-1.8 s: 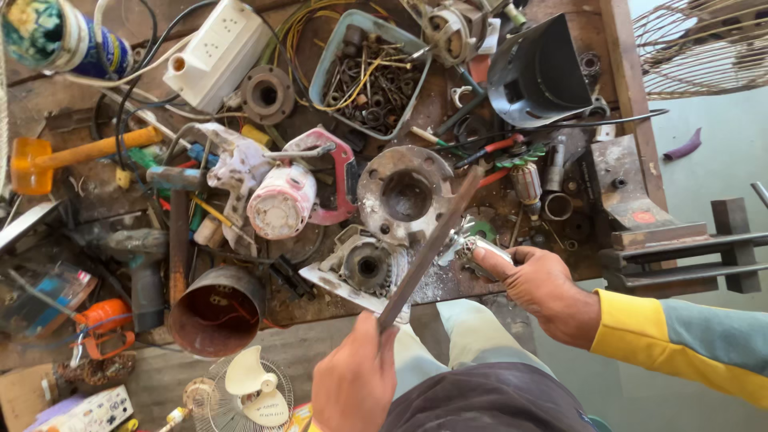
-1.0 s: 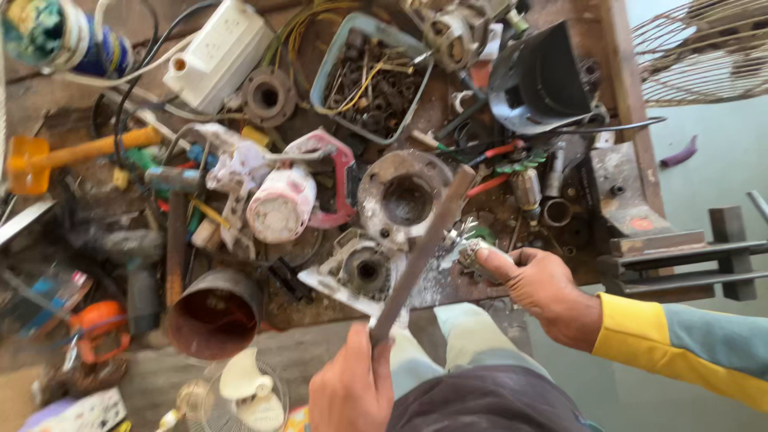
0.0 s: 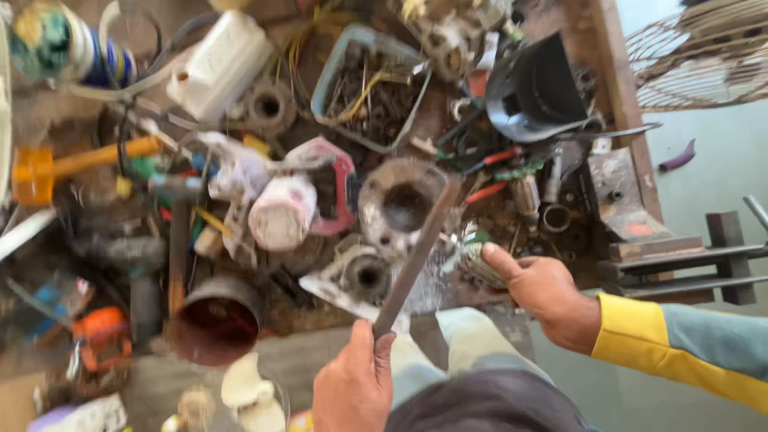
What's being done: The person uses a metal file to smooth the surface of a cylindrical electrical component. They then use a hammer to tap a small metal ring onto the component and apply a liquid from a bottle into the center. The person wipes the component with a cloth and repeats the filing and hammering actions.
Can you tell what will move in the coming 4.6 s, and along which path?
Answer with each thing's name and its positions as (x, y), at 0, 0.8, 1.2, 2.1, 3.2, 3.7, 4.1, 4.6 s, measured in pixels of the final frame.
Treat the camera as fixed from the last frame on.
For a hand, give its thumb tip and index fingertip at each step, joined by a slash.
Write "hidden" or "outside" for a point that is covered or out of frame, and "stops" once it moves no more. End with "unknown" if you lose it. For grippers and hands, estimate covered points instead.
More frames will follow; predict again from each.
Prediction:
long flat metal file: (418, 256) (429, 253) (433, 253) (438, 255) (427, 257) (428, 250) (426, 264) (422, 245)
left hand: (391, 331)/(371, 320) (396, 331)/(378, 330) (390, 337)/(377, 330) (399, 341)/(379, 322) (398, 327)/(377, 329) (394, 334)/(373, 322) (399, 339)/(381, 332) (388, 328)/(363, 309)
right hand: (487, 251)/(499, 291) (487, 267)/(493, 282) (492, 256)/(503, 278) (496, 252)/(497, 280) (486, 262)/(501, 268) (484, 265)/(502, 268) (482, 266)/(507, 263) (483, 266)/(504, 269)

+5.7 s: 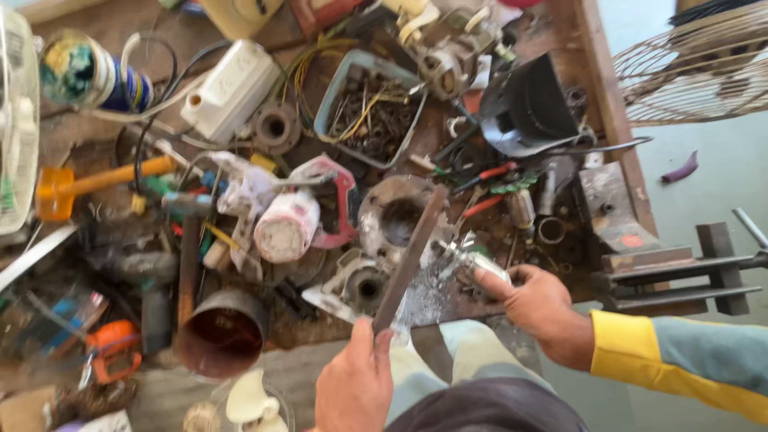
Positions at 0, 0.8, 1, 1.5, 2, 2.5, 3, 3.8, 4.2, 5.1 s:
long flat metal file: (410, 258) (418, 271) (418, 275) (409, 272) (417, 282) (418, 277) (416, 279) (407, 268) (416, 281) (413, 269)
left hand: (387, 336)/(372, 335) (393, 341)/(378, 344) (391, 348)/(376, 340) (380, 349)/(365, 327) (389, 355)/(373, 349) (389, 346)/(373, 333) (386, 349)/(369, 344) (381, 352)/(360, 332) (387, 357)/(374, 345) (388, 341)/(372, 336)
right hand: (479, 276)/(495, 287) (481, 272)/(489, 296) (482, 267)/(493, 289) (487, 263)/(486, 287) (486, 262)/(494, 286) (474, 277)/(485, 314) (485, 261)/(494, 287) (486, 262)/(497, 285) (485, 263)/(495, 286) (484, 259)/(500, 278)

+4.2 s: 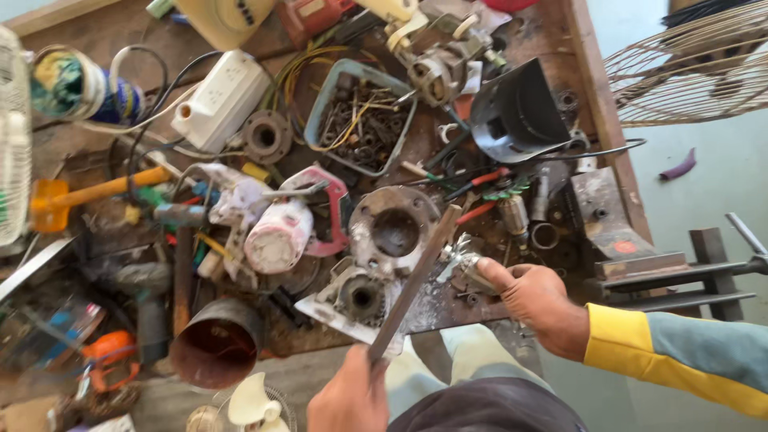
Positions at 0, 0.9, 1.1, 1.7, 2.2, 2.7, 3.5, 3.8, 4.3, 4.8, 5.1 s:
long flat metal file: (414, 283) (411, 271) (373, 266) (184, 216) (189, 264) stops
cylindrical motor armature with fan: (479, 271) (478, 267) (477, 263) (439, 278) (402, 316) (417, 330) (518, 365) (537, 356) (547, 353) (557, 335) (535, 341)
left hand: (385, 360)/(373, 348) (387, 344)/(371, 339) (353, 332)/(340, 335) (191, 260)/(173, 256) (371, 282)/(392, 286) (406, 283)/(438, 278) (521, 302)/(559, 315) (513, 227)/(522, 223) (514, 193)/(508, 189) (536, 245)/(540, 235) (511, 315)/(544, 305)
right hand: (481, 265)/(493, 288) (481, 261)/(497, 280) (480, 262)/(490, 285) (453, 281)/(442, 314) (409, 320)/(392, 335) (394, 329)/(398, 332) (508, 316)/(501, 332) (546, 300)/(519, 323) (551, 300)/(531, 316) (542, 313)/(539, 320) (517, 320)/(509, 325)

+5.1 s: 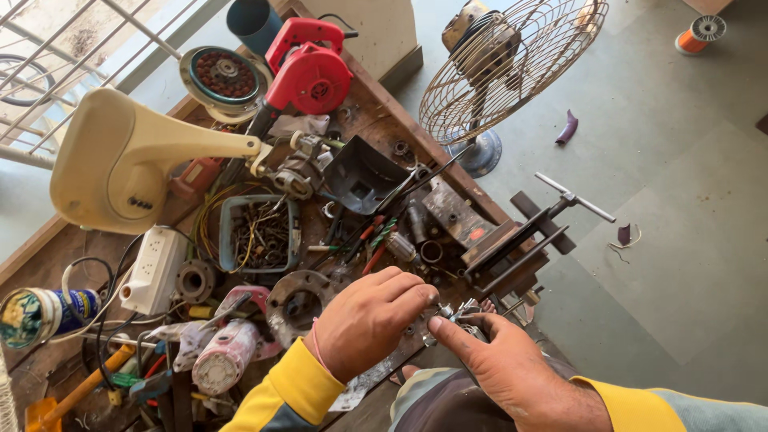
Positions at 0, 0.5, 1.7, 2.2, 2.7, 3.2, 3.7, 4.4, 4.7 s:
cylindrical motor armature with fan: (466, 330) (452, 347) (451, 386) (458, 386) (481, 380) (503, 370) (525, 362) (520, 345) (482, 371)
small metal bearing ring: (432, 312) hidden (419, 336) (428, 336) (444, 330) (470, 312) hidden hidden hidden
small dark metal sleeve: (454, 220) (454, 220) (454, 220) (454, 220) (454, 220) (454, 220) (449, 207) (468, 257) (433, 297)
left hand: (415, 314)/(431, 295) (403, 346)/(416, 330) (411, 329)/(421, 317) (419, 325)/(432, 313) (438, 318)/(452, 307) (459, 301)/(474, 291) (448, 218)/(444, 203) (457, 264)/(471, 246) (427, 301)/(448, 281)
right hand: (435, 318)/(447, 327) (416, 338)/(447, 338) (439, 326)/(421, 344) (450, 314)/(436, 330) (475, 306)/(455, 334) (499, 298)/(477, 322) (511, 297)/(486, 313) (508, 276)/(487, 303) (470, 295)/(445, 325)

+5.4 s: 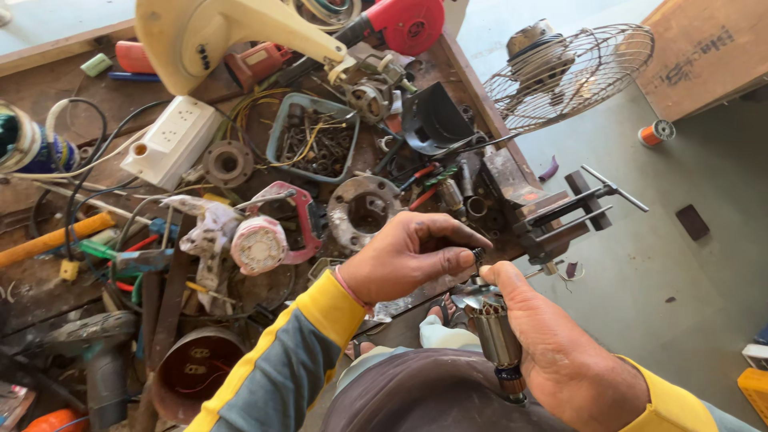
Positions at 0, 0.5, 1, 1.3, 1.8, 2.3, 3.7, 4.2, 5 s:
cylindrical motor armature with fan: (496, 334) (473, 333) (471, 333) (470, 332) (474, 329) (473, 330) (487, 321) (485, 316) (445, 332)
hammer with blue steel head: (144, 260) (144, 260) (144, 260) (144, 260) (144, 260) (144, 260) (144, 260) (179, 261) (142, 217)
small dark metal sleeve: (476, 256) (452, 255) (445, 257) (444, 253) (446, 254) (449, 256) hidden hidden hidden
left hand: (469, 259)/(485, 247) (443, 260)/(458, 249) (438, 263)/(455, 250) (435, 256)/(454, 245) (437, 257)/(456, 245) (446, 263)/(458, 246) (382, 286)/(378, 248) (184, 280)/(168, 283) (158, 240)/(151, 240)
right hand: (496, 267)/(468, 291) (473, 263)/(440, 288) (460, 263)/(438, 294) (465, 258)/(440, 282) (467, 260)/(443, 287) (470, 256)/(446, 283) (494, 255)/(469, 275) (471, 256)/(463, 281) (438, 265)/(419, 292)

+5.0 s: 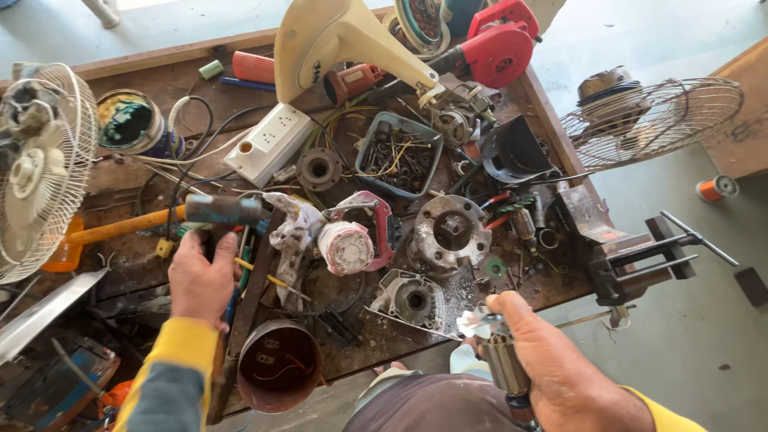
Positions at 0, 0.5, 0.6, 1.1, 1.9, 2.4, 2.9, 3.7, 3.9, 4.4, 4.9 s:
cylindrical motor armature with fan: (503, 362) (495, 370) (496, 368) (489, 370) (488, 367) (492, 366) (490, 366) (484, 371) (488, 370) (465, 373) (474, 368)
hammer with blue steel head: (228, 212) (449, 248) (449, 237) (452, 250) (450, 222) (471, 247) (471, 252) (492, 255) (478, 214) (494, 213) (439, 242)
left hand: (237, 235)/(228, 234) (420, 269)/(406, 255) (419, 261)/(403, 247) (415, 263)/(405, 247) (413, 257)/(405, 244) (426, 266)/(416, 251) (427, 265)/(418, 247) (427, 272)/(423, 259) (421, 253)/(418, 241) (421, 254)/(420, 235) (375, 276)/(373, 258)
right hand: (501, 295)/(478, 319) (489, 303)/(466, 327) (490, 299)/(467, 321) (489, 301)/(466, 319) (480, 300)/(463, 322) (488, 295)/(464, 319) (483, 300)/(464, 322) (491, 307)/(465, 334) (491, 304)/(467, 335) (483, 309)/(469, 325) (488, 307)/(463, 326)

